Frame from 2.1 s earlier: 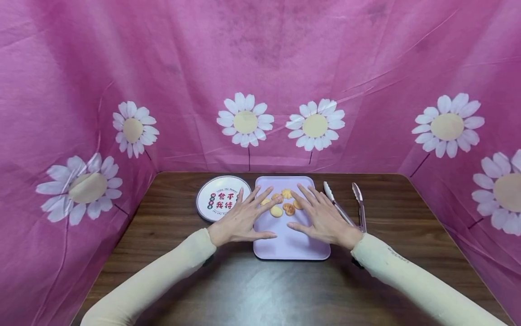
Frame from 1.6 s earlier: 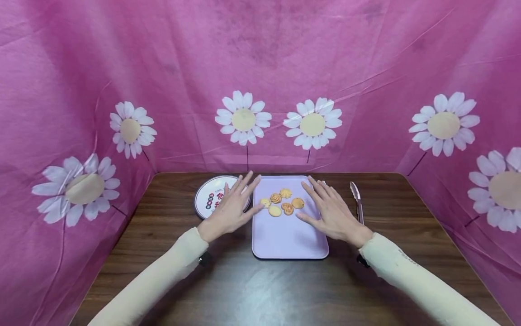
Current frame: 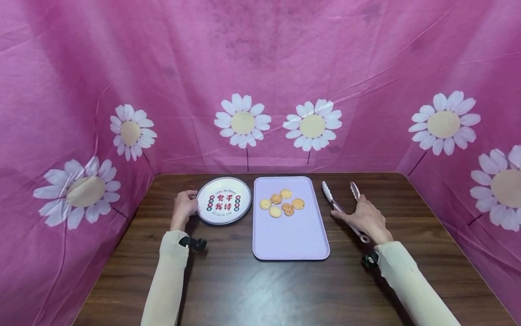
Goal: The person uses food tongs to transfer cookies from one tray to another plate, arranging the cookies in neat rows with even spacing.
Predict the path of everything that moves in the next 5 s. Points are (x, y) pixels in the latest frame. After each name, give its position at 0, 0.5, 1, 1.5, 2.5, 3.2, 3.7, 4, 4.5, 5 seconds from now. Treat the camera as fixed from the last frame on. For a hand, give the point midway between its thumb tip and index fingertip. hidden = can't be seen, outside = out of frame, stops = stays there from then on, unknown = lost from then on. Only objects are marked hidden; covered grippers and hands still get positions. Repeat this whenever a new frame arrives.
metal food tongs with white tips: (348, 206) (347, 206) (344, 204) (334, 191) (319, 206) (317, 204) (309, 197) (295, 189) (265, 187) (246, 192)
round golden cookie: (298, 204) (298, 204) (298, 204) (298, 204) (298, 204) (298, 202) (292, 194) (278, 188) (248, 188) (231, 193)
right hand: (355, 207) (355, 209) (354, 208) (348, 197) (337, 212) (336, 211) (330, 203) (314, 196) (281, 193) (260, 197)

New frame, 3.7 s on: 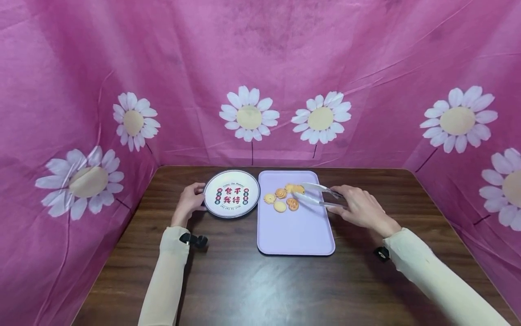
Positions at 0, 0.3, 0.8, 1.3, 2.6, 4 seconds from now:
metal food tongs with white tips: (324, 197) (310, 189) (278, 186) (258, 190) (242, 188) (251, 181)
round golden cookie: (298, 189) (284, 183) (253, 182) (235, 187) (218, 188) (219, 188)
right hand: (337, 200) (321, 192) (287, 188) (265, 191) (246, 190) (257, 182)

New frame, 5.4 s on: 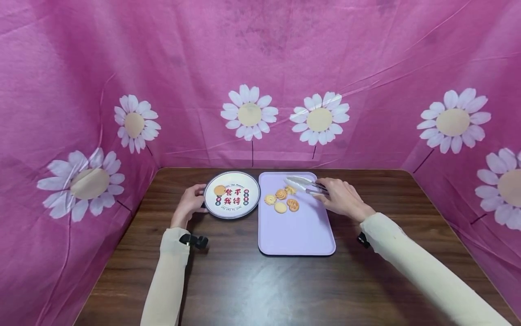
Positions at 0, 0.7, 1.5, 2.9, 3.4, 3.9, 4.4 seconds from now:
round pale yellow cookie: (291, 189) (291, 189) (292, 188) (290, 187) (291, 184) (290, 183) (286, 178)

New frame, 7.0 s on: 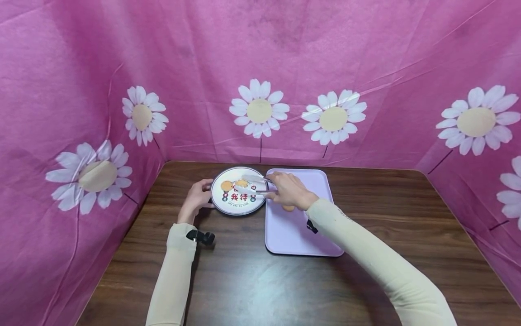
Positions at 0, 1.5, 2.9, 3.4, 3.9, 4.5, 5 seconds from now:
metal food tongs with white tips: (263, 187) (308, 193) (320, 197) (320, 197) (319, 196) (310, 190) (295, 184)
round browned cookie: hidden hidden (296, 187) (295, 187) (296, 187) (288, 182) (272, 177)
right hand: (270, 188) (316, 196) (332, 200) (331, 200) (331, 199) (322, 193) (305, 189)

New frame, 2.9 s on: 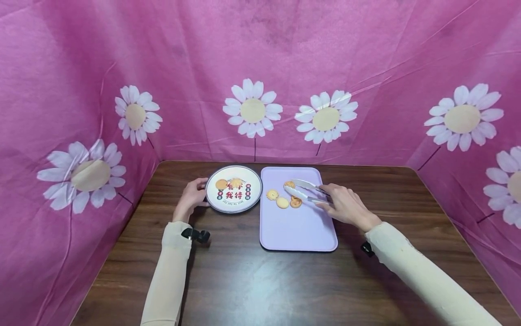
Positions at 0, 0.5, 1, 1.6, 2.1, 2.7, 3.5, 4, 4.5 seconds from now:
metal food tongs with white tips: (313, 194) (313, 194) (313, 194) (304, 188) (289, 182) (274, 181) (269, 182) (269, 182) (283, 183)
round browned cookie: (290, 185) (290, 185) (290, 185) (282, 180) (266, 175) (252, 177) stops
right hand: (325, 197) (324, 197) (324, 196) (316, 191) (299, 186) (284, 184) (280, 185) (280, 185) (292, 186)

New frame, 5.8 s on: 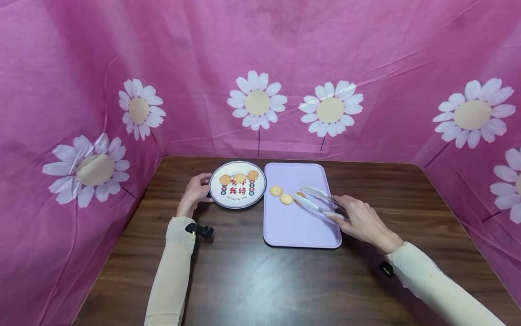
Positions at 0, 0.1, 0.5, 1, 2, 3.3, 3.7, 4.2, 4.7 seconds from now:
metal food tongs with white tips: (324, 205) (325, 205) (324, 207) (325, 209) (328, 210) (306, 198) (285, 193) (263, 191) (248, 192)
round browned patterned cookie: (300, 196) (300, 196) (300, 196) (300, 196) (302, 201) (281, 189) (261, 184) (242, 186) (228, 189)
right hand: (336, 208) (337, 209) (336, 212) (337, 213) (340, 216) (318, 203) (296, 197) (274, 195) (260, 195)

